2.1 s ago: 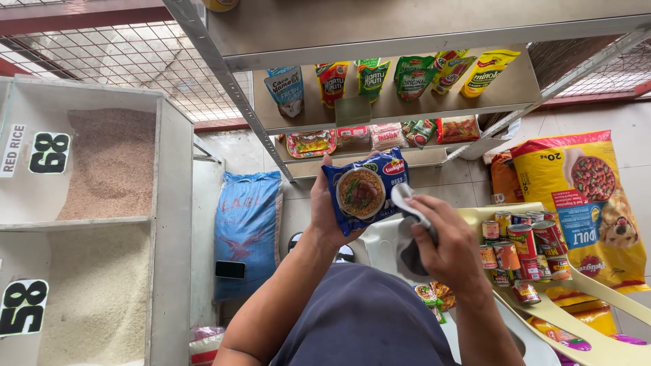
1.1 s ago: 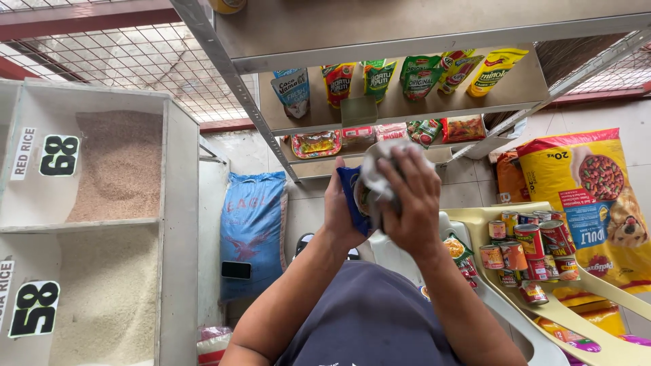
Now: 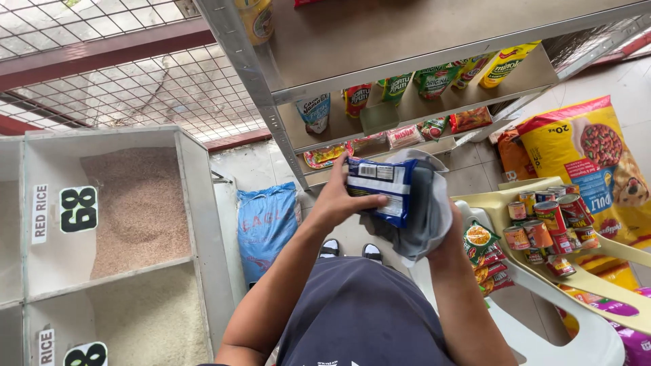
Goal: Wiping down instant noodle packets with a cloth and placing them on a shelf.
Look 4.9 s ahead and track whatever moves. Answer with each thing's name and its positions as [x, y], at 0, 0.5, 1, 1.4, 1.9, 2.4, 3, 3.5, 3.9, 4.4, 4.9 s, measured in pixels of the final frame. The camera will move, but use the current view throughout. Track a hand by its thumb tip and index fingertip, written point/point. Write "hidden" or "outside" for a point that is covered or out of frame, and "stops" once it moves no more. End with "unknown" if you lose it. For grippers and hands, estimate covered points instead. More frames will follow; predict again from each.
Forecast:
grey wiping cloth: [425, 211] [382, 194] [386, 188] [390, 189] [442, 187] [450, 190] [459, 221] [421, 219] [395, 199] [377, 200] [359, 217]
dark blue noodle packet: [379, 190] [353, 195] [363, 199] [366, 201] [408, 206] [413, 212] [453, 177] [426, 173] [400, 164] [361, 221] [381, 182]
left hand: [382, 199]/[349, 153] [339, 189]/[361, 179] [324, 180]/[364, 179] [349, 179]/[383, 171] [374, 187]/[422, 175] [383, 194]/[427, 176] [405, 181]/[454, 173] [379, 175]/[420, 174] [358, 170]/[401, 170] [356, 176]/[396, 187] [337, 173]/[383, 183]
right hand: [431, 188]/[413, 182] [381, 207]/[389, 176] [383, 200]/[387, 167] [390, 206]/[388, 173] [440, 203]/[434, 172] [450, 209]/[442, 179] [459, 246]/[443, 228] [414, 255]/[401, 227] [390, 228]/[385, 195] [371, 225]/[372, 189] [342, 251]/[344, 213]

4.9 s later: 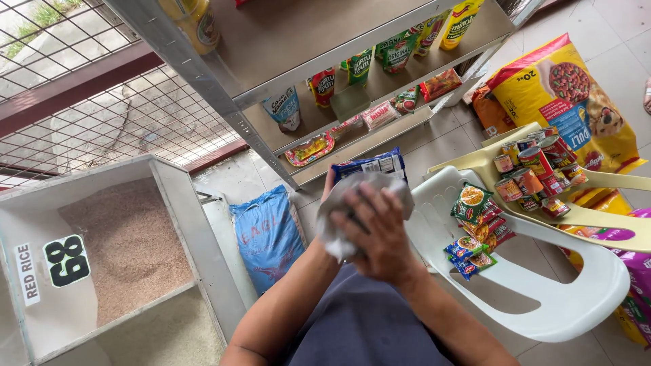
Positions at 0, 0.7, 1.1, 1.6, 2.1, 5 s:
grey wiping cloth: [356, 208] [437, 168] [464, 170] [495, 196] [551, 200] hidden
dark blue noodle packet: [371, 169] [401, 178] [433, 147] [481, 152] [518, 187] hidden
left hand: [327, 168]/[374, 169] [367, 159]/[420, 152] [408, 155]/[441, 148] [499, 156]/[464, 126] [513, 205]/[503, 157] [482, 170]/[483, 161]
right hand: [347, 245]/[341, 208] [433, 184]/[437, 149] [461, 196]/[456, 160] [512, 164]/[476, 161] [536, 165]/[504, 166] unknown

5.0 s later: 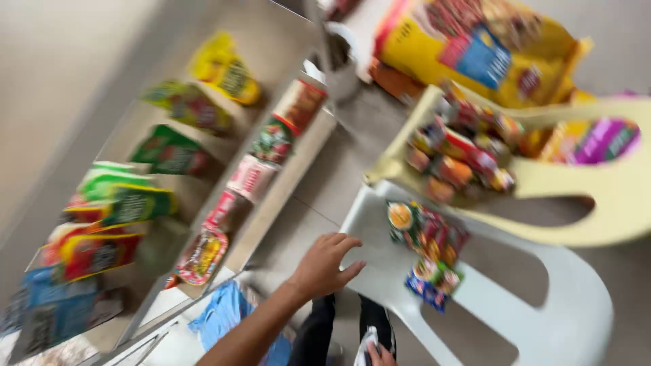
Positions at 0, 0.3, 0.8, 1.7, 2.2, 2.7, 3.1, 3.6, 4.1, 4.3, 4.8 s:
blue and green noodle packet: [421, 277] [421, 277] [448, 263] [384, 333] outside outside outside outside outside outside outside
left hand: [364, 267]/[361, 248] [423, 299]/[413, 281] [458, 289]/[434, 259] [372, 361]/[376, 316] outside outside outside outside outside outside outside

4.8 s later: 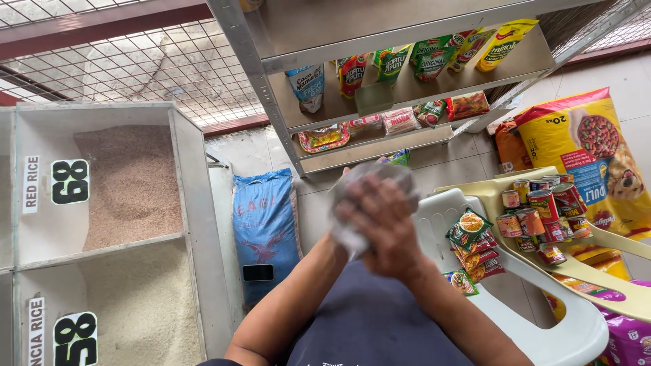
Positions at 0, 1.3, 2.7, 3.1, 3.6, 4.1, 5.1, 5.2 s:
grey wiping cloth: [366, 203] [410, 182] [360, 189] [360, 190] [384, 170] [363, 199] [454, 203] [477, 176]
blue and green noodle packet: [395, 161] [365, 197] hidden [332, 170] [354, 196] [407, 165] [447, 161] [433, 195]
left hand: [342, 172]/[382, 173] [343, 170]/[391, 168] [346, 167]/[372, 166] [325, 171]/[372, 159] [333, 166]/[381, 164] [340, 174]/[375, 169] [404, 163]/[450, 159] [414, 168]/[456, 159]
right hand: [362, 226]/[356, 192] [398, 211]/[399, 181] [438, 313]/[392, 273] [367, 223]/[374, 164] [376, 207]/[393, 157] [368, 225]/[379, 175] [457, 225]/[456, 186] [469, 207]/[475, 165]

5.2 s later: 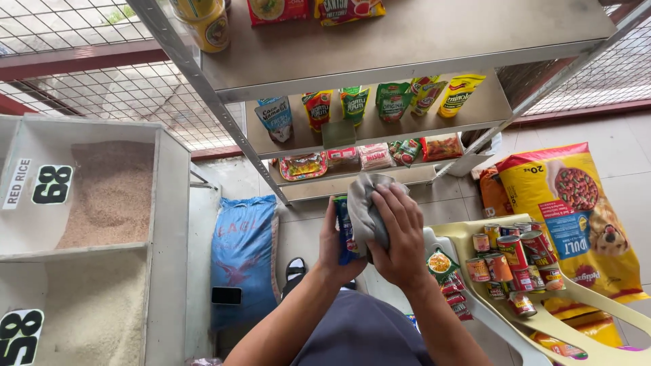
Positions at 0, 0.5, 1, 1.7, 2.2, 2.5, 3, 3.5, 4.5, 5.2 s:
grey wiping cloth: [368, 213] [359, 237] [354, 259] [397, 245] [398, 236] [387, 235] [395, 222] [363, 226] [370, 242] [348, 245]
blue and green noodle packet: [346, 229] [372, 195] [377, 205] [372, 220] [371, 224] [370, 228] [372, 223] [400, 200] [373, 203] [374, 198]
left hand: [328, 201]/[371, 196] [335, 196]/[377, 195] [334, 195]/[380, 206] [354, 200]/[381, 203] [355, 194]/[401, 204] [360, 204]/[394, 207] [358, 199]/[399, 203] [349, 199]/[390, 197] [348, 202]/[387, 199] [340, 213]/[366, 203]
right hand: [360, 243]/[366, 203] [360, 262]/[363, 222] [364, 276]/[360, 239] [407, 257]/[395, 221] [406, 257]/[394, 216] [397, 250]/[383, 213] [397, 235]/[395, 198] [361, 251]/[369, 209] [370, 267]/[374, 227] [353, 270]/[349, 232]

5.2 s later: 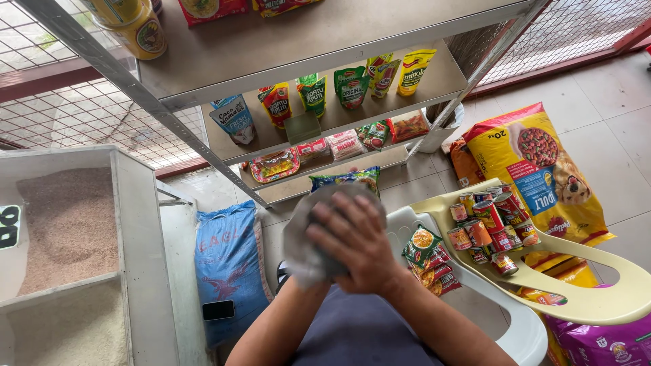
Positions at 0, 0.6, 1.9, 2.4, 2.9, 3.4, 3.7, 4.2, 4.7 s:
grey wiping cloth: [323, 229] [335, 218] [350, 212] [334, 209] [311, 219] [302, 240] [315, 206] [317, 209] [297, 190]
blue and green noodle packet: [346, 182] [317, 195] [318, 216] [308, 218] [293, 194] [314, 189] [296, 218] [329, 170] [324, 167]
left hand: [315, 202]/[340, 188] [304, 188]/[344, 175] [290, 194]/[339, 178] [289, 196]/[330, 182] [277, 196]/[315, 180] [280, 196]/[316, 185] [286, 194]/[316, 183] [293, 165]/[336, 167] [287, 163]/[329, 170]
right hand: [332, 253]/[322, 215] [334, 248]/[334, 204] [340, 240]/[337, 205] [327, 236]/[326, 193] [317, 242]/[304, 207] [312, 256]/[290, 227] [321, 229]/[308, 194] [319, 236]/[308, 201] [290, 219]/[288, 186]

